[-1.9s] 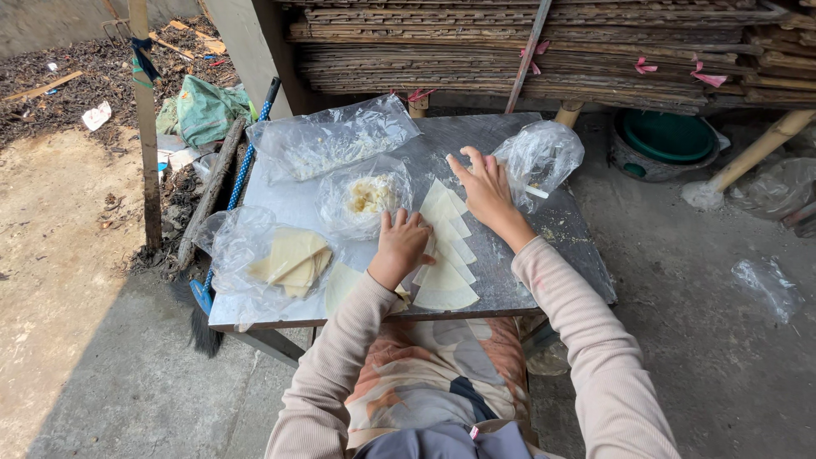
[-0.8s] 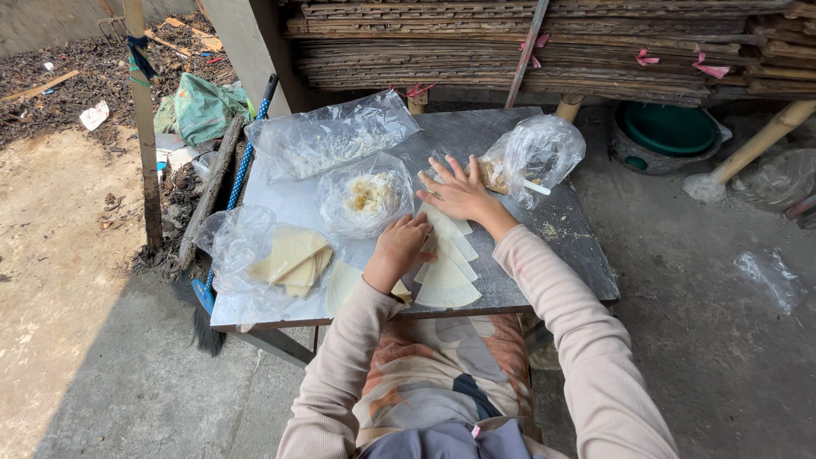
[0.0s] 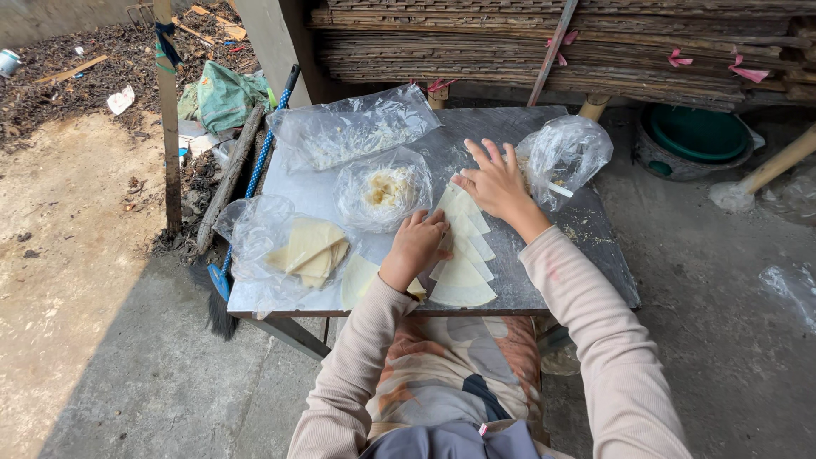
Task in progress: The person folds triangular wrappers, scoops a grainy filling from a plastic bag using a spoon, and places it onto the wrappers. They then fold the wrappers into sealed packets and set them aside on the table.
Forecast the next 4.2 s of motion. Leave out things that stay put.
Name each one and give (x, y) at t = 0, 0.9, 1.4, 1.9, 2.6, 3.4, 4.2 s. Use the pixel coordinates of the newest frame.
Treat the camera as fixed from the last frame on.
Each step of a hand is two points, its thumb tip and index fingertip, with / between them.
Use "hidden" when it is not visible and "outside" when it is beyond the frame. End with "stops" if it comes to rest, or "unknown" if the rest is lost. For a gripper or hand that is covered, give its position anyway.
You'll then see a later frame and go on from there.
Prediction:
left hand: (448, 258)/(446, 226) (449, 255)/(447, 224) (449, 255)/(446, 223) (452, 254)/(447, 242) (450, 252)/(452, 247) (447, 307)/(450, 292) (443, 305)/(446, 296)
right hand: (452, 183)/(459, 176) (463, 177)/(462, 169) (463, 179)/(472, 175) (493, 163)/(495, 162) (514, 184)/(490, 179) (490, 261)/(462, 255) (508, 234)/(481, 215)

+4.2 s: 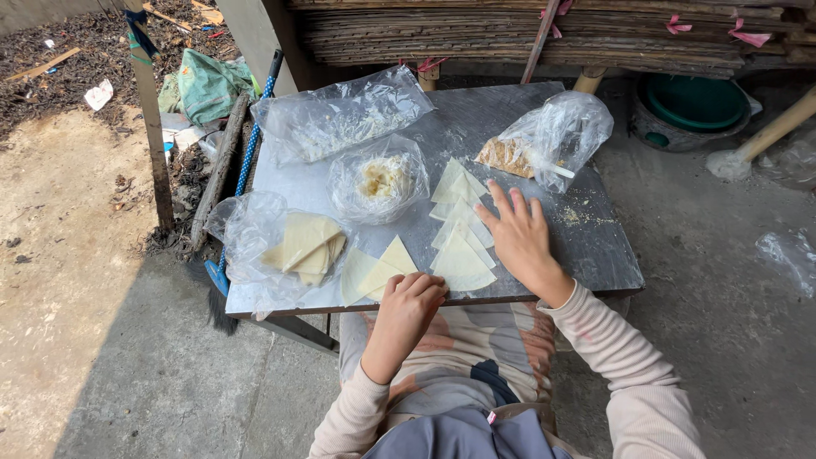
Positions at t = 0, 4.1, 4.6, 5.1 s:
left hand: (442, 300)/(444, 290) (429, 294)/(427, 286) (425, 295)/(425, 286) (417, 295)/(417, 288)

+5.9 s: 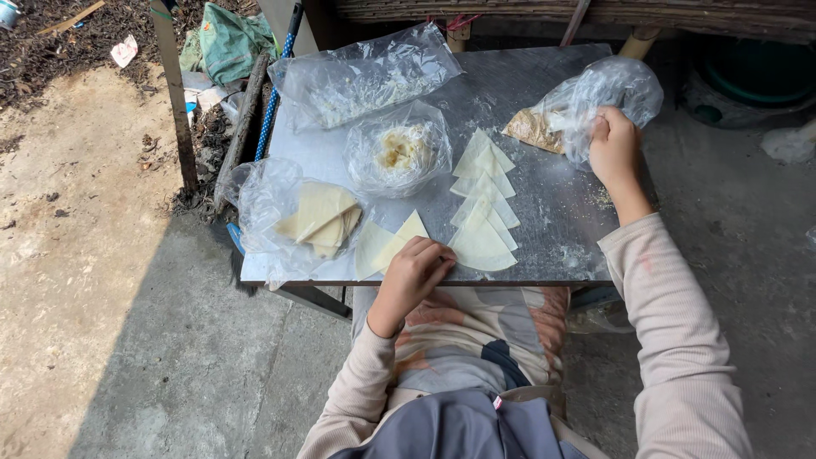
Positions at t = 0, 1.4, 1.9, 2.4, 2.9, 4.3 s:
white plastic spoon: hidden (502, 255) (600, 191) (596, 145) stops
left hand: (450, 263)/(449, 258) (448, 268)/(446, 262) (451, 265)/(448, 259) (465, 265)/(464, 251) (464, 274)/(471, 259) (470, 276)/(473, 259)
right hand: (601, 119)/(595, 115) (540, 261)/(530, 253) (653, 204)/(637, 199) (615, 156)/(618, 122) (507, 277)/(509, 264) (531, 268)/(534, 268)

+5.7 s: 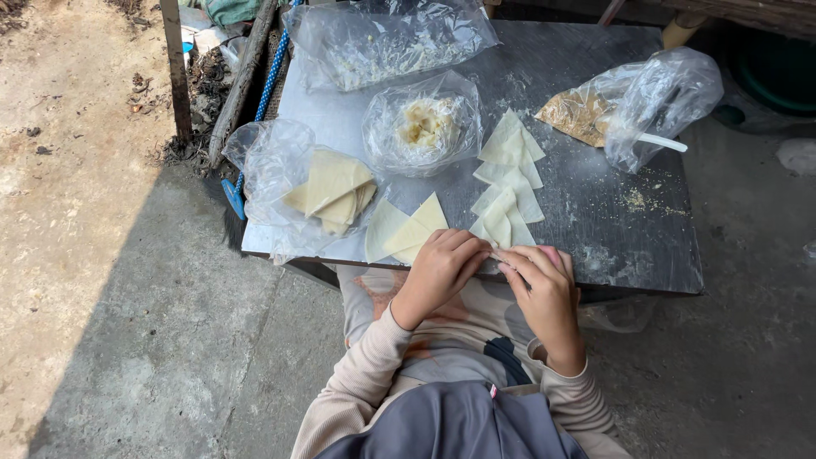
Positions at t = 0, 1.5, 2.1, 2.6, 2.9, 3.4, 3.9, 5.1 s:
pale triangular wrapper: (496, 236) (495, 233) (493, 230) (494, 228) (496, 222) (497, 220) (498, 216) (500, 206)
left hand: (485, 257)/(483, 250) (473, 249)/(482, 239) (478, 245)/(480, 240) (482, 239)/(481, 234) (484, 236)/(482, 233) (481, 230)/(485, 227) (482, 227)/(485, 223) (490, 228)/(492, 208)
right hand: (501, 267)/(502, 250) (497, 253)/(500, 242) (498, 247)/(502, 238) (498, 242)/(501, 234) (498, 240)/(504, 228) (497, 237)/(502, 226) (497, 231)/(504, 219) (501, 215)/(508, 200)

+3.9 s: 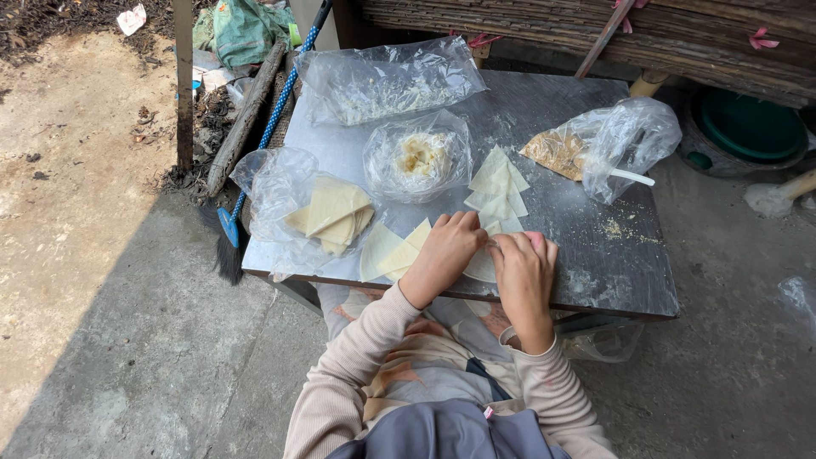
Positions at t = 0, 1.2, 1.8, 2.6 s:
pale triangular wrapper: (491, 235) (492, 226) (497, 216) (645, 228)
left hand: (476, 245)/(478, 241) (483, 245)/(485, 227) (480, 248)/(493, 212) (473, 244)/(474, 229)
right hand: (490, 247)/(496, 237) (493, 234)/(499, 220) (499, 220)/(507, 213) (649, 244)/(661, 238)

